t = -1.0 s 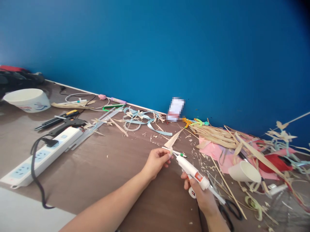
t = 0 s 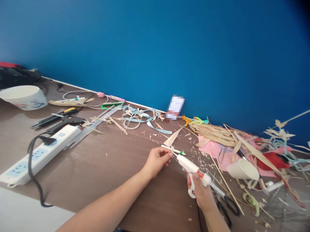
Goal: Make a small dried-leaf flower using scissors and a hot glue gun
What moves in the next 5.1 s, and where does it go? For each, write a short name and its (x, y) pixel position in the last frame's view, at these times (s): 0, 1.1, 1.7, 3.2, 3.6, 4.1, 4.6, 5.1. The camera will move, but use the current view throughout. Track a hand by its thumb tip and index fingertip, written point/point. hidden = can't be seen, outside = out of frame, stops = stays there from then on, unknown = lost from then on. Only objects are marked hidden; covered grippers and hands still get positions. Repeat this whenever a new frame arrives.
white hot glue gun: (192, 169) (199, 165) (195, 168) (190, 170) stops
left hand: (174, 154)/(173, 155) (187, 193)/(198, 198) (173, 153)/(172, 154) stops
right hand: (193, 172)/(189, 184) (209, 161)/(193, 166) (198, 171)/(187, 174) (192, 172)/(184, 178) (190, 174)/(183, 177) (188, 178)/(184, 178) stops

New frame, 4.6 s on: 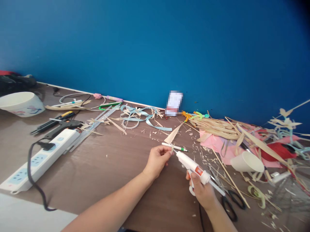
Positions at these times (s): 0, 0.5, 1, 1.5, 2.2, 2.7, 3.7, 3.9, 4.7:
right hand: (191, 174)/(187, 173) (191, 174)/(187, 175) (193, 172)/(188, 176) (192, 174)/(188, 177) (193, 171)/(189, 179) (194, 171)/(189, 179) (193, 171)/(188, 178) stops

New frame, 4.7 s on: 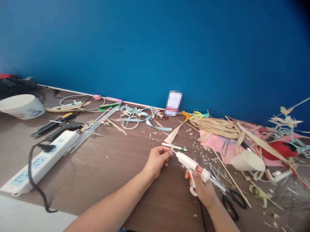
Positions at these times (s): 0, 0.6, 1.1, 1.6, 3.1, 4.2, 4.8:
white hot glue gun: (192, 167) (192, 167) (193, 168) (195, 168) (198, 168) (200, 168) (183, 166)
small dried-leaf flower piece: (172, 149) (172, 149) (173, 150) (173, 150) (174, 151) (171, 147) (163, 139)
left hand: (174, 152)/(173, 153) (173, 152)/(172, 153) (175, 153)/(174, 154) (174, 154)/(173, 153) (174, 155)/(174, 153) (172, 151)/(171, 150) (166, 143)/(165, 143)
right hand: (193, 171)/(188, 176) (193, 171)/(187, 177) (192, 173)/(186, 174) (191, 174)/(186, 175) (190, 174)/(187, 177) (194, 173)/(190, 173) (185, 172)/(186, 164)

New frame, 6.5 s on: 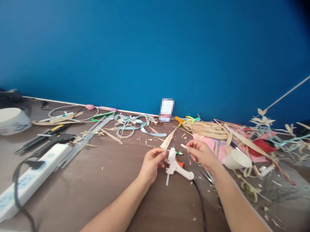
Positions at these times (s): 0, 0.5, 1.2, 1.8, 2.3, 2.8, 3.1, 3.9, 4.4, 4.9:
small dried-leaf flower piece: (165, 150) (165, 150) (166, 152) (168, 153) (169, 153) (169, 153) (169, 153) (167, 154) (168, 155) (167, 156)
small dried-leaf petal: (184, 146) (169, 153) (170, 159) (170, 157) hidden hidden hidden hidden hidden hidden
left hand: (166, 153)/(165, 152) (168, 154)/(167, 153) (168, 153)/(167, 154) (171, 156)/(172, 156) (172, 158)/(173, 155) (172, 158)/(173, 156) (171, 157)/(172, 156) (170, 157)/(168, 157) (172, 159)/(171, 157) (171, 160)/(170, 160)
right hand: (187, 148)/(187, 149) (170, 157)/(172, 159) (172, 159)/(166, 158) (171, 156)/(170, 158) (171, 155)/(171, 157) (171, 156)/(171, 158) (170, 157)/(172, 156) (171, 158)/(170, 161) stops

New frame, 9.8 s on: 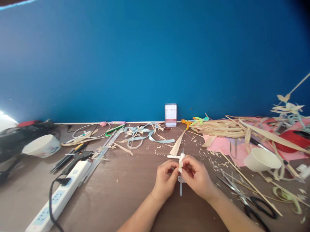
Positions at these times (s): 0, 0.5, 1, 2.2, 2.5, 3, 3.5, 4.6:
white hot glue gun: (181, 178) (181, 178) (181, 178) (181, 178) (181, 178) (184, 171) (190, 163) (195, 169)
small dried-leaf flower piece: (181, 165) (178, 163) (181, 164) (157, 143) (162, 145) (169, 151) (170, 152) (171, 156)
left hand: (181, 168)/(182, 170) (180, 166)/(181, 167) (180, 168)/(183, 168) (161, 148)/(161, 148) (167, 150)/(166, 150) (171, 155)/(169, 157) (171, 156)/(170, 157) (173, 159)/(174, 160)
right hand: (181, 169)/(182, 171) (180, 168)/(182, 169) (182, 168)/(184, 170) (184, 163)/(183, 165) (189, 162)/(190, 162) (192, 181)/(190, 171) (195, 173)/(192, 163) (199, 175)/(193, 176)

